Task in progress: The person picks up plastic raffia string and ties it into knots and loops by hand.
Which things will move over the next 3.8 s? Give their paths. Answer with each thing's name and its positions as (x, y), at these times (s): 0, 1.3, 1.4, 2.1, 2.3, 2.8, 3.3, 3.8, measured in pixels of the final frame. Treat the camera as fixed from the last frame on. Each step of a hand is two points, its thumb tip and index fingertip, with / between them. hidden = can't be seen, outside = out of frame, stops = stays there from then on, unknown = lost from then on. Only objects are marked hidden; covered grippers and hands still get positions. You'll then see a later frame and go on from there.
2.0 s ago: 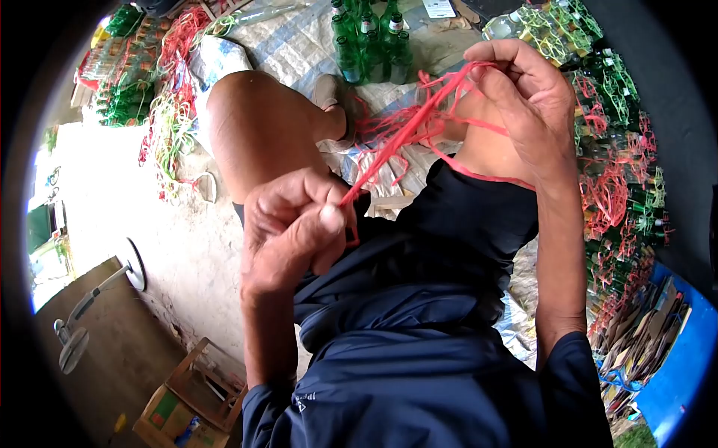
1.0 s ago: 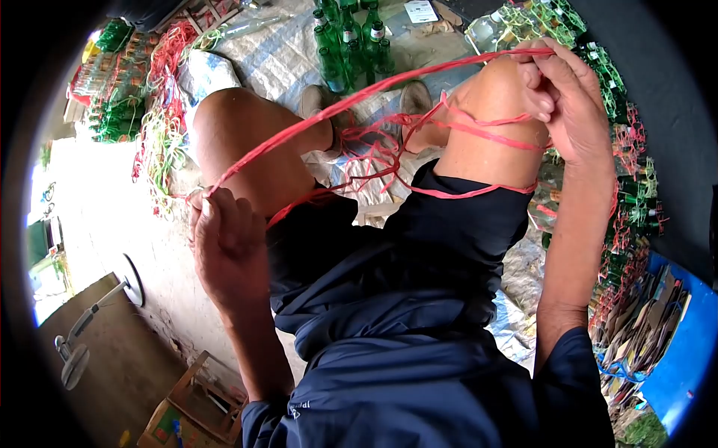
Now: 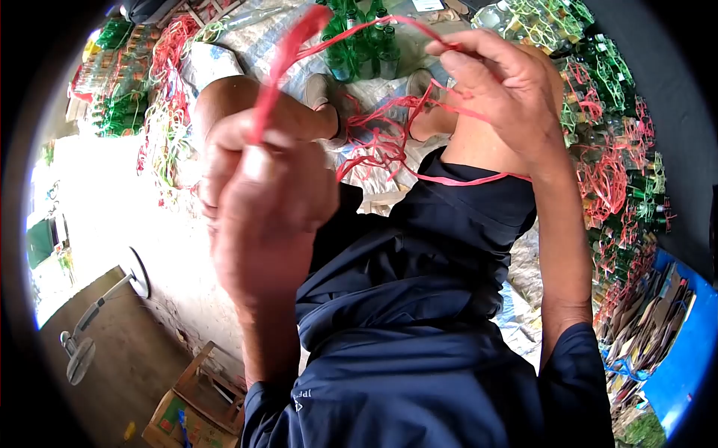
red raffia string, loosely looped: (320, 34) (384, 70) (365, 73) (522, 191) (567, 179) (539, 176) (518, 194) (467, 217)
left hand: (247, 155)/(289, 131) (355, 135)/(385, 146) (342, 134)/(382, 148) (318, 80)/(352, 81) (340, 68)/(372, 78) (325, 62)/(339, 78) (259, 62)/(278, 74) (283, 88)/(311, 91)
right hand: (446, 58)/(435, 48) (453, 60)/(417, 39) (464, 63)/(433, 37) (544, 221)/(544, 219) (607, 212)/(611, 219) (627, 238)/(627, 231) (617, 260)/(614, 255) (597, 287)/(596, 285)

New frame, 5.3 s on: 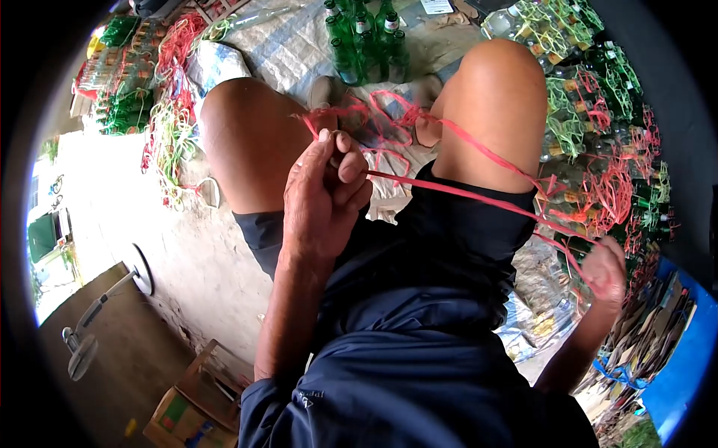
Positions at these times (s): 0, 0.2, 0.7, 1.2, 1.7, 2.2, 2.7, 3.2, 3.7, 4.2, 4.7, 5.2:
red raffia string, loosely looped: (477, 198) (485, 205) (517, 197) (511, 219) (522, 241) (512, 233) (511, 227) (526, 225) (548, 208) (596, 211) (571, 227) (594, 236)
red raffia string with knotted tangle: (417, 114) (417, 114) (417, 114) (417, 114) (417, 114) (417, 114) (417, 114) (417, 114) (417, 114) (417, 114) (417, 114) (412, 157)
left hand: (323, 133)/(346, 147) (336, 136)/(357, 150) (434, 197)/(451, 226) (366, 164)/(384, 182) (437, 201)/(447, 226) (409, 178)/(425, 201) (380, 154)/(402, 173) (367, 150)/(390, 165) (374, 148)/(399, 164) (479, 180)/(493, 210) (555, 239)/(554, 261) (526, 224)/(551, 195)
right hand: (606, 251)/(605, 265) (631, 264)/(625, 273) (448, 260)/(458, 212) (630, 254)/(627, 257) (546, 244)/(535, 230) (525, 243)/(519, 258) (557, 245)/(553, 254) (584, 247)/(582, 257) (598, 241)/(593, 252) (589, 263)/(589, 236) (542, 271)/(549, 254) (597, 276)/(599, 263)

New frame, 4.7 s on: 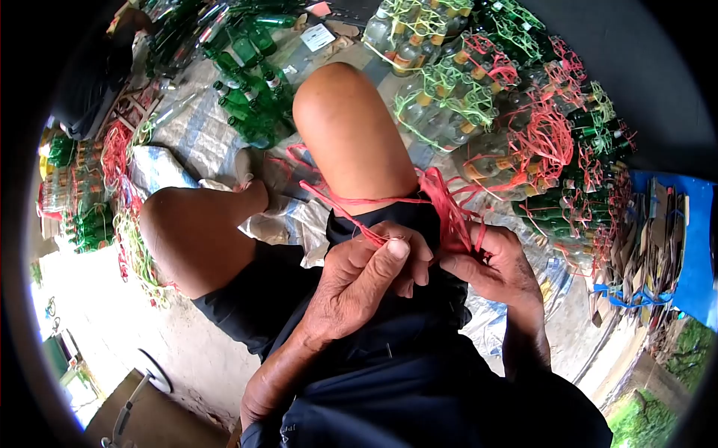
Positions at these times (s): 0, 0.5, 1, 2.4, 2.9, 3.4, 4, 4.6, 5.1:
red raffia string, loosely looped: (447, 211) (497, 201) (553, 178) (460, 103) stops
red raffia string with knotted tangle: (331, 196) (334, 197) (421, 213) (382, 213) (357, 227) (394, 193) (348, 231) (396, 218) (422, 193)
left hand: (399, 239)/(426, 256) (404, 227)/(413, 189) (383, 213)/(389, 202) (344, 221)/(344, 208) (336, 241)/(332, 231) (292, 232)/(289, 223) (340, 245)/(339, 231) (352, 251)/(348, 237) (315, 245)/(311, 240)
right hand: (440, 265)/(443, 244) (521, 239)/(519, 225) (584, 196)/(579, 194) (475, 114)/(477, 95) (400, 208)/(402, 211) (570, 152)/(563, 149) (360, 232)/(362, 224) (465, 182)/(468, 195) (534, 155)/(526, 173)

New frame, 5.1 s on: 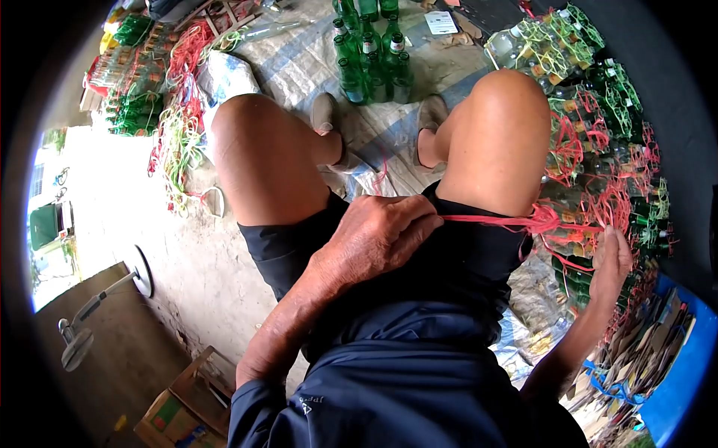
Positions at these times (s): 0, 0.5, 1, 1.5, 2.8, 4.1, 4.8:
red raffia string with knotted tangle: (536, 222) (548, 250) (566, 227) (574, 226) (545, 225) (550, 226) (543, 208)
left hand: (434, 227)/(428, 219) (429, 230)/(420, 223) (400, 189)/(398, 185) (396, 173)/(400, 168) (331, 138)/(326, 136) (324, 137)/(321, 132) (505, 230)/(507, 210)
right hand: (613, 229)/(601, 240) (592, 257)/(585, 261) (604, 243)/(598, 240) (606, 243)/(601, 238) (557, 227)/(541, 216) (570, 226)/(561, 233) (560, 227)/(548, 209)

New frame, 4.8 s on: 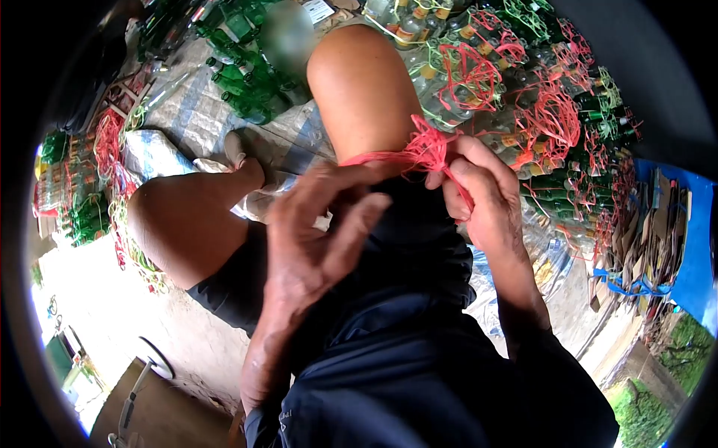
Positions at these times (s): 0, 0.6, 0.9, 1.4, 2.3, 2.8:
red raffia string with knotted tangle: (426, 149) (341, 169) (331, 173) (322, 180) (345, 163) (395, 143)
left hand: (374, 198)/(367, 175) (337, 174)/(354, 187) (323, 181)/(339, 188) (307, 189)/(319, 196) (338, 200)/(334, 182) (300, 224)/(299, 222)
right hand: (457, 161)/(434, 148) (378, 183)/(367, 160) (369, 188)/(366, 178) (357, 193)/(355, 181) (367, 155)/(367, 166) (434, 123)/(431, 127)

